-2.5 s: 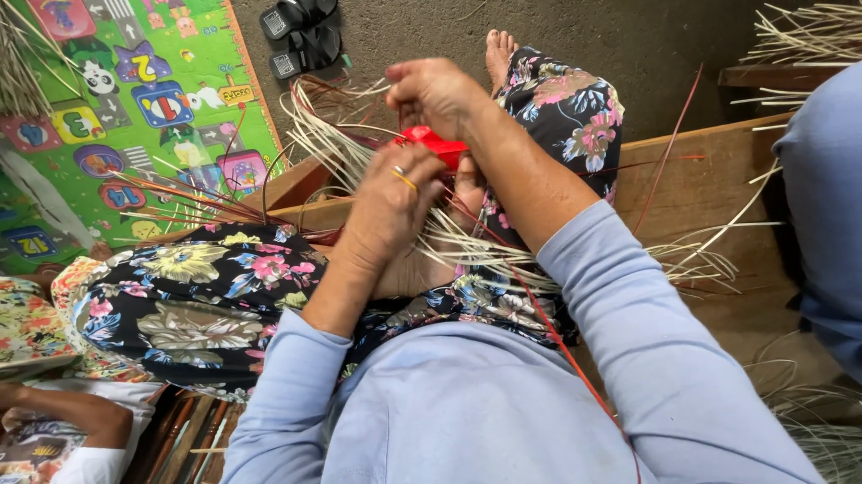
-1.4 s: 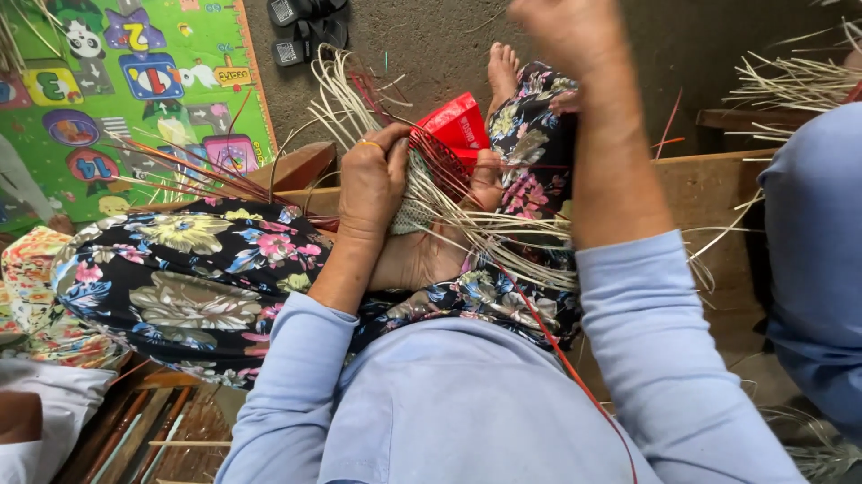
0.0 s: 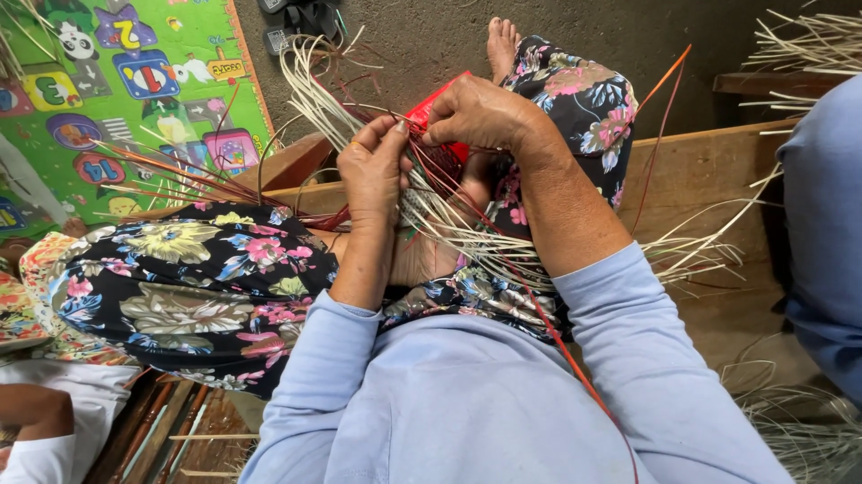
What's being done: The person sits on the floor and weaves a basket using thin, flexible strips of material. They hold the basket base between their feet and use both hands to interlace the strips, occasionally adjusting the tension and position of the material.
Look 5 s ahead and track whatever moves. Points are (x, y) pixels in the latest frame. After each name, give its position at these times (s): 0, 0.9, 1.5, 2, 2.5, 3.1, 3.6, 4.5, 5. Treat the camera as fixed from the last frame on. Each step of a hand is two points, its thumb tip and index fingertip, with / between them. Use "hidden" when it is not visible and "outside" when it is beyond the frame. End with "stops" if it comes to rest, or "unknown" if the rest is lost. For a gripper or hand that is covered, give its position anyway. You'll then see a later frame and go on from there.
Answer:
partly woven white and maroon basket: (426, 188) (428, 182) (427, 184) (425, 211) (421, 174) (423, 180) (420, 135) (428, 176) (426, 176)
left hand: (402, 123)/(399, 122) (413, 127)/(399, 122) (420, 132)/(403, 120) (386, 129)/(368, 90) (383, 121)/(365, 119) (417, 130)/(394, 125) (365, 160)/(367, 119) (420, 127)/(392, 124) (419, 120)/(404, 122)
right hand: (427, 141)/(443, 144) (416, 101)/(439, 128) (397, 107)/(406, 113) (371, 182)/(370, 188) (393, 110)/(411, 123) outside (270, 226)/(273, 228) outside (234, 251)/(219, 243)

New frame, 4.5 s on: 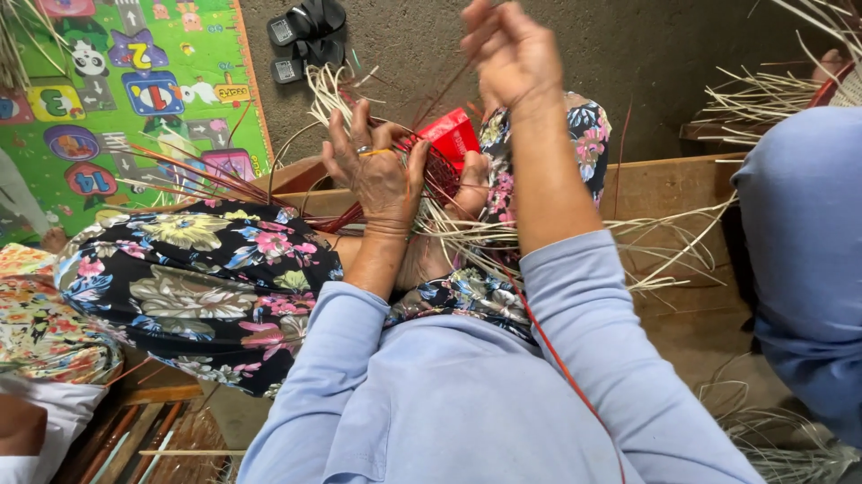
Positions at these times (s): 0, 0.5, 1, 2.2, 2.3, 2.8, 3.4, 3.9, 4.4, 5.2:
partly woven white and maroon basket: (431, 186) (429, 186) (427, 186) (411, 148) (411, 148) (386, 178) (389, 177) (400, 178) (400, 177) (411, 175)
left hand: (427, 140)/(402, 136) (425, 135)/(411, 137) (400, 139)/(395, 144) (374, 124)/(379, 146) (354, 152)/(355, 162) (354, 180)/(348, 191) (352, 181)/(350, 181) (324, 176)/(335, 172) (347, 183)/(333, 180) outside
right hand: (497, 7)/(503, 12) (284, 207)/(266, 204) (373, 101)/(378, 117) (294, 225)/(277, 222) (314, 170)/(302, 169) (396, 117)/(396, 117) (391, 119)/(394, 123) (403, 124)/(405, 127) (402, 118)/(406, 127) (409, 117)/(411, 122)

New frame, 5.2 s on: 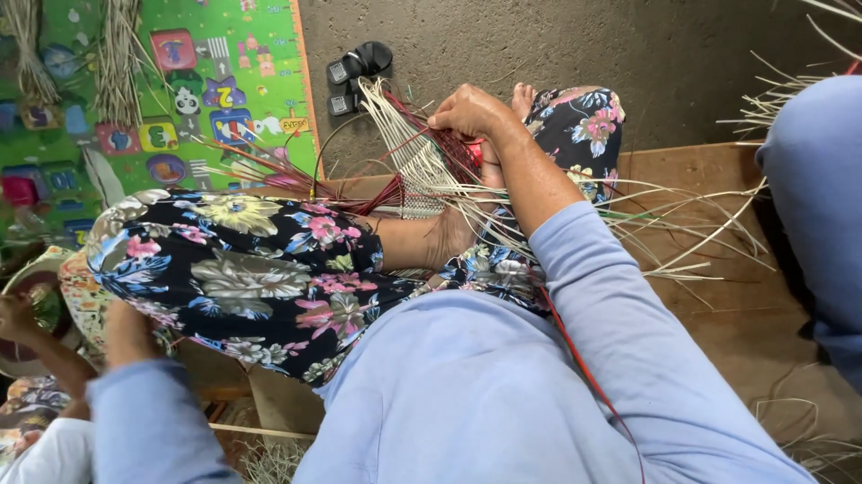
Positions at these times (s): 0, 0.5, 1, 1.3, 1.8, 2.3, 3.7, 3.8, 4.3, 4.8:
partly woven white and maroon basket: (431, 172) (404, 172) (388, 179) (381, 190) (402, 163) (390, 169) (395, 172) stops
left hand: (82, 230)/(64, 220) (222, 320)/(209, 294) (293, 171)/(300, 157) (380, 170)/(379, 170) (377, 157)/(375, 158) (373, 153)/(369, 152) (381, 154)/(370, 161) (381, 156)/(373, 164) (375, 157)/(371, 165) (373, 155)/(373, 159)
right hand: (429, 121)/(432, 126) (409, 120)/(417, 127) (414, 171)/(384, 125) (325, 174)/(329, 181) (422, 118)/(408, 108) (399, 146)/(389, 139) (383, 159)/(386, 153) (381, 151)/(388, 146) (385, 161)/(388, 154) (382, 152)/(385, 149)

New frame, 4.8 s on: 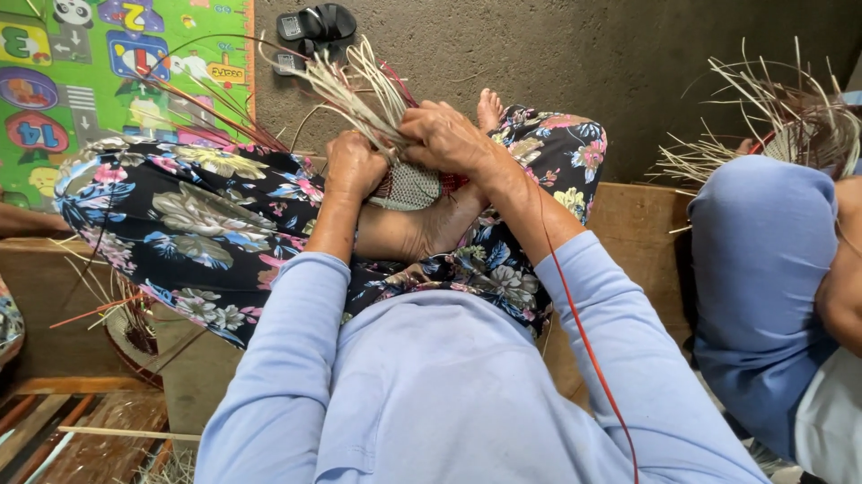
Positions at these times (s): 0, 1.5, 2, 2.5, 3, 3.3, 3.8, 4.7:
partly woven white and maroon basket: (407, 179) (422, 177) (426, 182) (433, 181) stops
left hand: (382, 149)/(378, 153) (408, 151)/(390, 152) (399, 154)/(385, 159) (407, 149)/(400, 152) (417, 152)/(417, 151) (428, 144)/(424, 142) (426, 149)/(406, 143) (423, 156)/(405, 154)
right hand: (401, 151)/(404, 148) (423, 151)/(428, 145) (434, 159)/(440, 153) (433, 149)/(442, 146) (430, 122)/(445, 131) (441, 145)/(439, 137) (439, 148)/(441, 141) (451, 137)/(453, 139)

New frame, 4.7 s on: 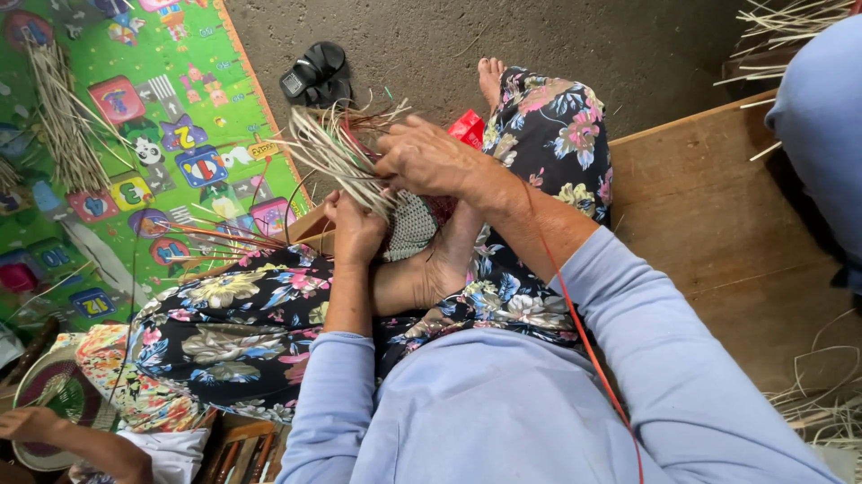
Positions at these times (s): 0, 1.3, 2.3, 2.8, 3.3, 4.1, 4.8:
partly woven white and maroon basket: (407, 218) (422, 202) (410, 196) (411, 196) (423, 198) stops
left hand: (390, 199)/(375, 203) (394, 181)/(378, 189) (393, 165)/(385, 160) (381, 161)/(379, 158) (388, 191)/(381, 194) (388, 195)/(381, 197) (384, 172)/(387, 181)
right hand: (394, 184)/(398, 183) (716, 419)/(727, 403) (410, 146)/(398, 153) (401, 161)/(399, 158) (392, 153)/(390, 151) (401, 155)/(402, 152) (414, 165)/(412, 160)

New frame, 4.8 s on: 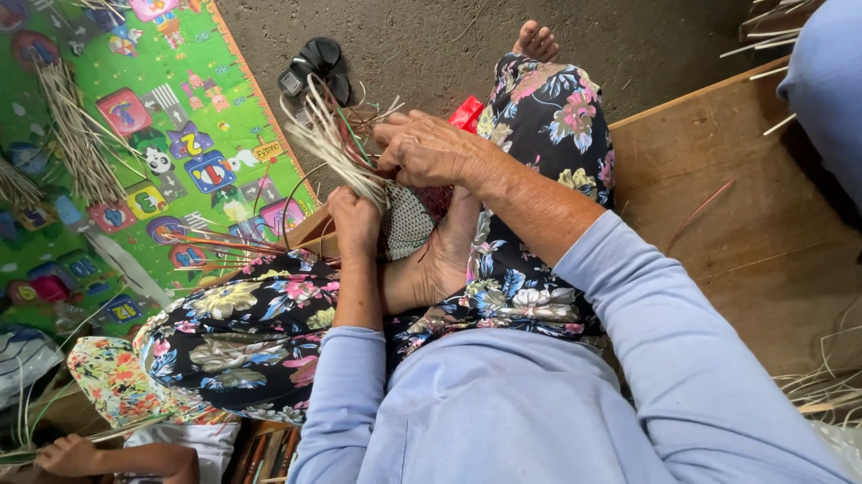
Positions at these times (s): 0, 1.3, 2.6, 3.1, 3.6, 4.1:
right hand: (398, 182)/(395, 176) (397, 171)/(398, 167) (401, 180)/(401, 173) (396, 175)/(389, 169) (392, 173)/(393, 169) (389, 167)/(407, 161)

